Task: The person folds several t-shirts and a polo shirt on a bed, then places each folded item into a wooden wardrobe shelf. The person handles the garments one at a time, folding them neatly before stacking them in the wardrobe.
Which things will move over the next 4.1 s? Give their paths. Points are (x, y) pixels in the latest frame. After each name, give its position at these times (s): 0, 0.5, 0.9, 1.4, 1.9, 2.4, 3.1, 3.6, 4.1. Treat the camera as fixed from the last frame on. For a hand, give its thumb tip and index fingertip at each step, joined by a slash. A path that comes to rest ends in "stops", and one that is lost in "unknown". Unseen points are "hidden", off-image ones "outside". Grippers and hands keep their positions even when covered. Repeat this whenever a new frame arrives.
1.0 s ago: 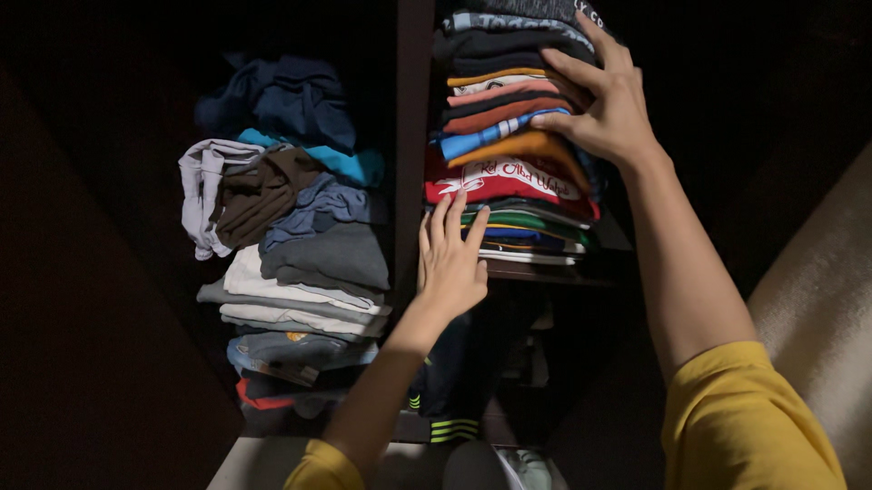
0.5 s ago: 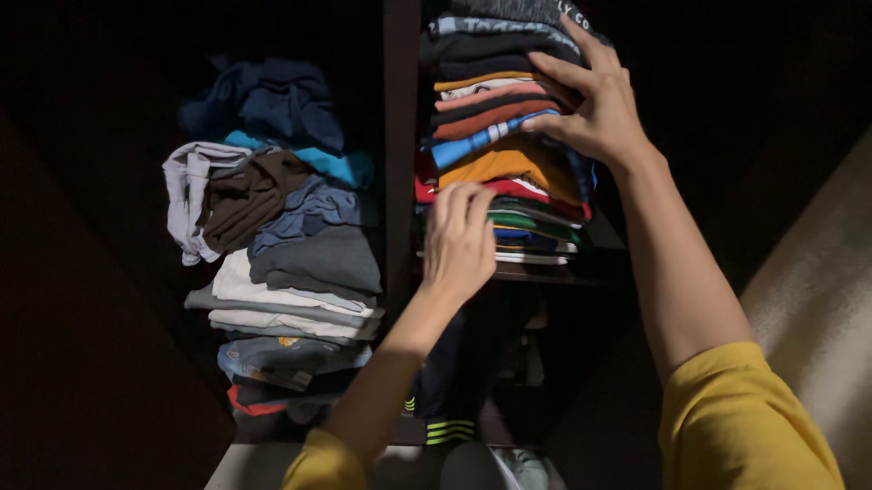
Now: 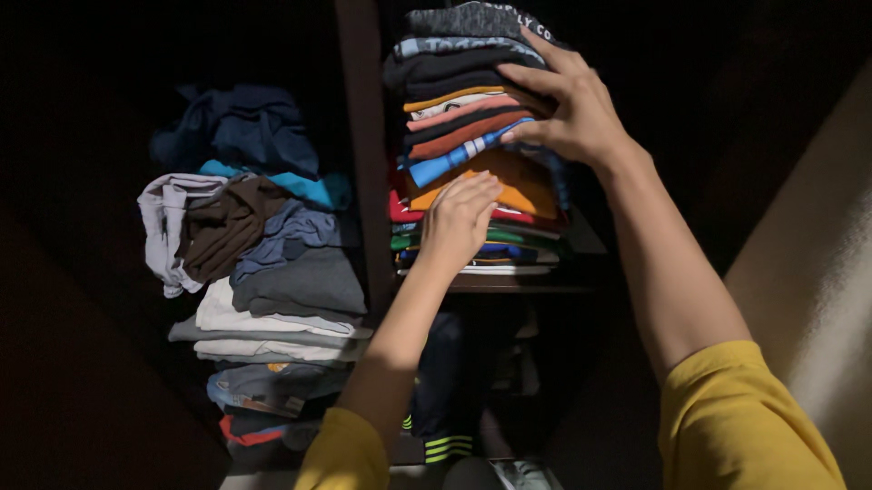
stack of folded multicolored shirts: (470, 95) (468, 96) (466, 100) (466, 103) (465, 102) (465, 108) stops
folded orange shirt: (504, 186) (506, 181) (508, 177) (508, 175) (503, 180) (516, 188) stops
folded red printed t-shirt: (507, 214) (507, 214) (508, 193) (507, 186) (502, 193) (509, 212) stops
left hand: (491, 202)/(497, 188) (484, 193)/(491, 181) (487, 190)/(484, 169) (485, 175)/(473, 171) (485, 183)/(472, 174) (498, 206)/(511, 171) (524, 200)/(511, 183) (521, 198)/(515, 184) (488, 189)/(504, 177)
right hand: (512, 145)/(506, 69) (511, 147)/(506, 72) (508, 152)/(506, 77) (520, 166)/(501, 84) (540, 151)/(505, 75) (530, 158)/(503, 84) (535, 166)/(505, 90) (540, 158)/(506, 87) (532, 156)/(508, 88)

